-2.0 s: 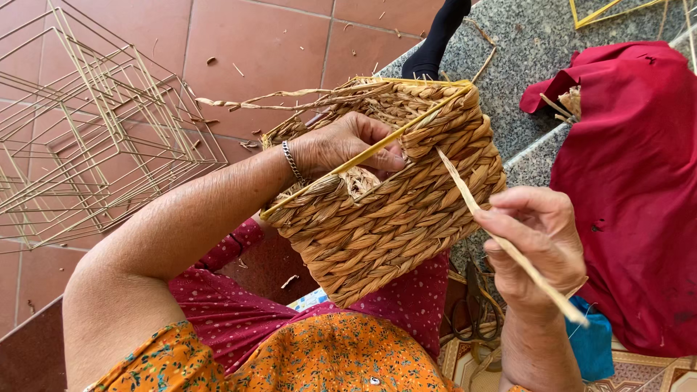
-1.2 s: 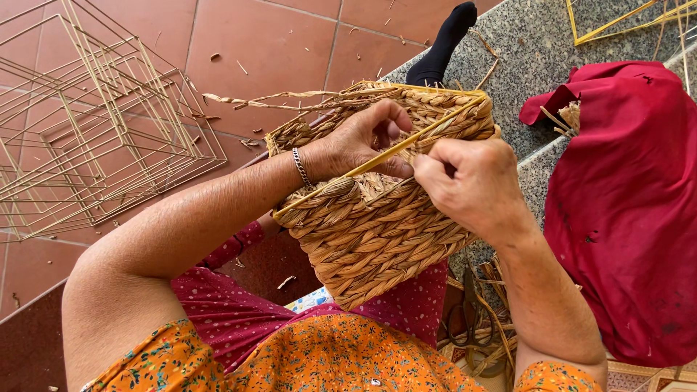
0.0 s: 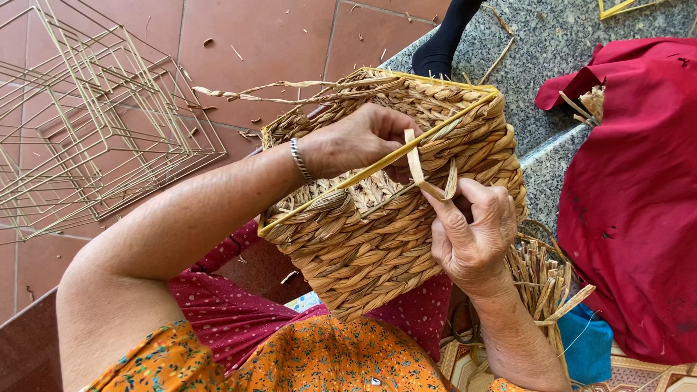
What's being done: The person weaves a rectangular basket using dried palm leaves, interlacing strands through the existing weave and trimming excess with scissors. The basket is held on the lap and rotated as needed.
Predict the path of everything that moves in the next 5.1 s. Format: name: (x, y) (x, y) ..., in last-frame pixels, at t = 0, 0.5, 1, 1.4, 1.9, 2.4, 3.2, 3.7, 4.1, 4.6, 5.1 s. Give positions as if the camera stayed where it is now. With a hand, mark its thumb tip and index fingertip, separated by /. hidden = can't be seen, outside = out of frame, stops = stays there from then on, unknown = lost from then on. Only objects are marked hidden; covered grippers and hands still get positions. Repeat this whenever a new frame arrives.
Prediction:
woven rectangular basket: (392, 187) (396, 188) (395, 189) (394, 189) (395, 191) (398, 186) (396, 174) stops
dried palm leaf strand: (423, 181) (425, 180) (427, 182) (427, 180) (432, 174) (436, 163) (426, 190) (451, 210) (431, 184) (426, 202) (424, 202)
left hand: (420, 154)/(429, 157) (414, 164)/(416, 165) (415, 164)/(412, 166) (414, 171)/(415, 169) (415, 170)/(420, 173) (415, 163)/(416, 163) (395, 175)/(400, 155) (409, 162)/(418, 124) (414, 158)/(412, 135) (415, 163)/(404, 165) (412, 159)/(403, 161)
right hand: (444, 210)/(427, 184) (448, 210)/(432, 187) (448, 206)/(433, 177) (445, 208)/(431, 187) (447, 205)/(435, 187) (431, 180)/(440, 180) (454, 220)/(459, 225) (506, 236)/(462, 238) (430, 194)/(448, 212) (425, 227)/(442, 253) (423, 227)/(436, 249)

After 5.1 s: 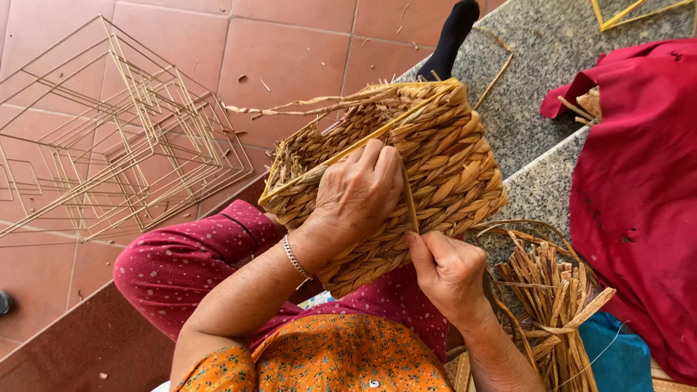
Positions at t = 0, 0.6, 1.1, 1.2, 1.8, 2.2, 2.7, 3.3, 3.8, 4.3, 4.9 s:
woven rectangular basket: (384, 183) (380, 178) (374, 178) (372, 179) (367, 173) (372, 171) stops
dried palm leaf strand: (412, 207) (384, 152) (340, 109) (350, 115) (344, 122) (352, 104) (372, 155) (378, 163) (385, 165) (381, 162) (413, 217)
left hand: (397, 165)/(388, 168) (374, 146)/(369, 145) (310, 119)/(324, 75) (354, 166)/(367, 132) (356, 130)/(361, 129) (360, 144)/(364, 121) (364, 149)/(371, 145) (384, 184)/(391, 173) (388, 187)/(393, 184) (385, 180)/(392, 157) (361, 139)/(362, 147)
right hand: (413, 232)/(426, 254) (402, 186)/(408, 150) (378, 210)/(392, 155) (375, 210)/(393, 159) (391, 212)/(404, 181) (378, 217)/(396, 179) (377, 216)/(396, 184) (377, 215)/(396, 186) (377, 214)/(397, 187) (389, 198)/(407, 182) (454, 254)/(459, 251)

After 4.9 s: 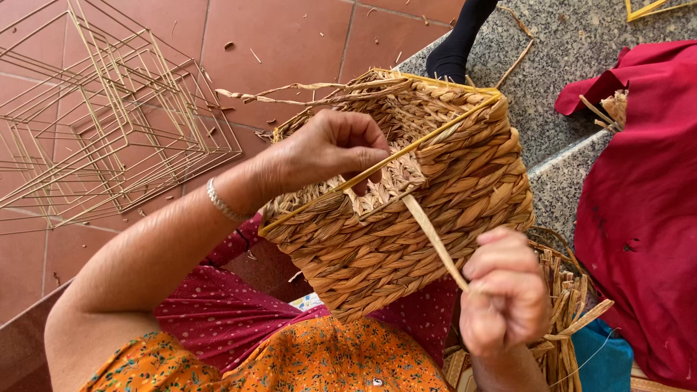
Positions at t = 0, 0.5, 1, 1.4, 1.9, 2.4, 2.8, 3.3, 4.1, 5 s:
dried palm leaf strand: (436, 242) (409, 261) (380, 267) (340, 167) (361, 153) (361, 195) (339, 123) (358, 144) (391, 181) (391, 189)
left hand: (383, 152)/(382, 159) (400, 277)/(419, 242) (391, 273)/(390, 249) (316, 151)/(318, 158) (381, 195)/(400, 168) (367, 193)/(393, 157) (355, 135)/(362, 115) (349, 177)/(345, 163) (397, 181)/(404, 182) (400, 210)/(398, 206)
right hand: (479, 286)/(485, 284) (445, 266)/(432, 268) (417, 195)/(412, 186) (400, 221)/(403, 187) (380, 240)/(399, 181) (387, 230)/(402, 183) (398, 242)/(413, 203) (392, 231)/(413, 204) (394, 237)/(415, 210) (393, 235)/(418, 213)

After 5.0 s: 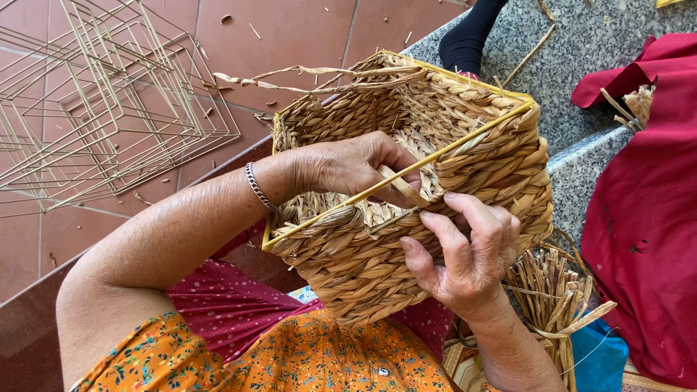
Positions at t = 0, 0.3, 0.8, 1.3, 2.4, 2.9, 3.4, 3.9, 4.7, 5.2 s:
dried palm leaf strand: (401, 185) (400, 185) (405, 183) (416, 265) (355, 158) (402, 149) (358, 165) (372, 169) (395, 176) (397, 175)
left hand: (410, 208)/(408, 203) (406, 206)/(417, 201) (389, 192)/(412, 167) (400, 271)/(423, 230) (313, 141)/(327, 123) (390, 180)/(401, 171) (378, 189)/(394, 168) (370, 150)/(362, 134) (392, 178)/(397, 174) (397, 193)/(400, 181)
right hand: (403, 235)/(431, 213) (405, 237)/(435, 215) (421, 209)/(434, 210) (426, 297)/(430, 287) (379, 226)/(394, 174) (374, 222)/(403, 177) (377, 226)/(400, 181) (396, 235)/(417, 201) (391, 229)/(408, 204) (393, 229)/(409, 207)

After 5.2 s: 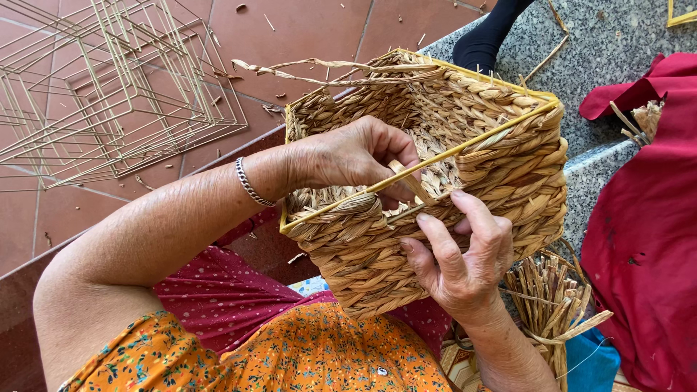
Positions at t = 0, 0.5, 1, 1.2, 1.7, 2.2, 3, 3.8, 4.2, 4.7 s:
dried palm leaf strand: (411, 181) (411, 182) (412, 183) (409, 182) (411, 179) (413, 174) (432, 240) (389, 212) (416, 155) (413, 154)
left hand: (410, 198)/(414, 187) (417, 200)/(421, 189) (414, 204)/(423, 196) (410, 204)/(421, 198) (415, 197)/(435, 179) (409, 173)/(422, 164) (386, 266)/(414, 227) (380, 215)/(388, 203) (421, 146)/(429, 130) (403, 187)/(418, 178)
right hand: (403, 235)/(423, 214) (403, 235)/(422, 213) (403, 233)/(424, 215) (408, 233)/(425, 217) (422, 201)/(424, 200) (423, 204)/(422, 195) (458, 271)/(460, 273) (424, 203)/(424, 191) (400, 219)/(412, 184) (390, 222)/(397, 186)

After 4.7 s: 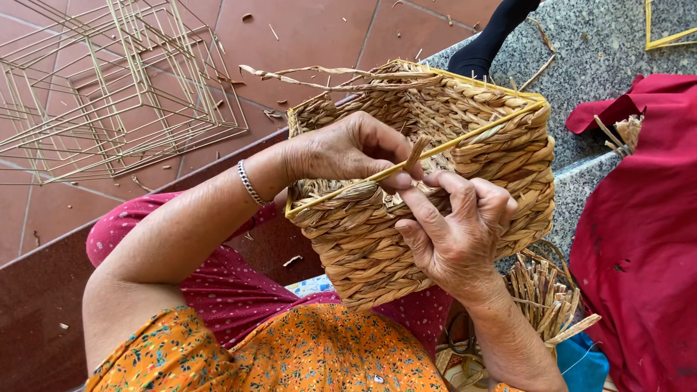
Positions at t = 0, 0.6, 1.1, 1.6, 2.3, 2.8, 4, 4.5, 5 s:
dried palm leaf strand: (415, 155) (383, 161) (412, 184) (412, 191) (410, 229) (405, 250) (400, 187) (400, 168) (402, 172)
left hand: (405, 186)/(420, 178) (373, 167)/(395, 148) (393, 177)/(406, 172) (401, 195)/(408, 188) (403, 199)/(419, 191) (375, 253)/(400, 226) (399, 171)/(382, 168) (390, 170)/(412, 151) (387, 188)/(423, 171)
right hand: (392, 219)/(400, 184) (405, 240)/(412, 213) (399, 241)/(410, 218) (400, 242)/(408, 223) (416, 249)/(423, 247) (410, 282)/(416, 280) (421, 204)/(419, 195) (414, 206)/(403, 193) (410, 209)/(405, 192)

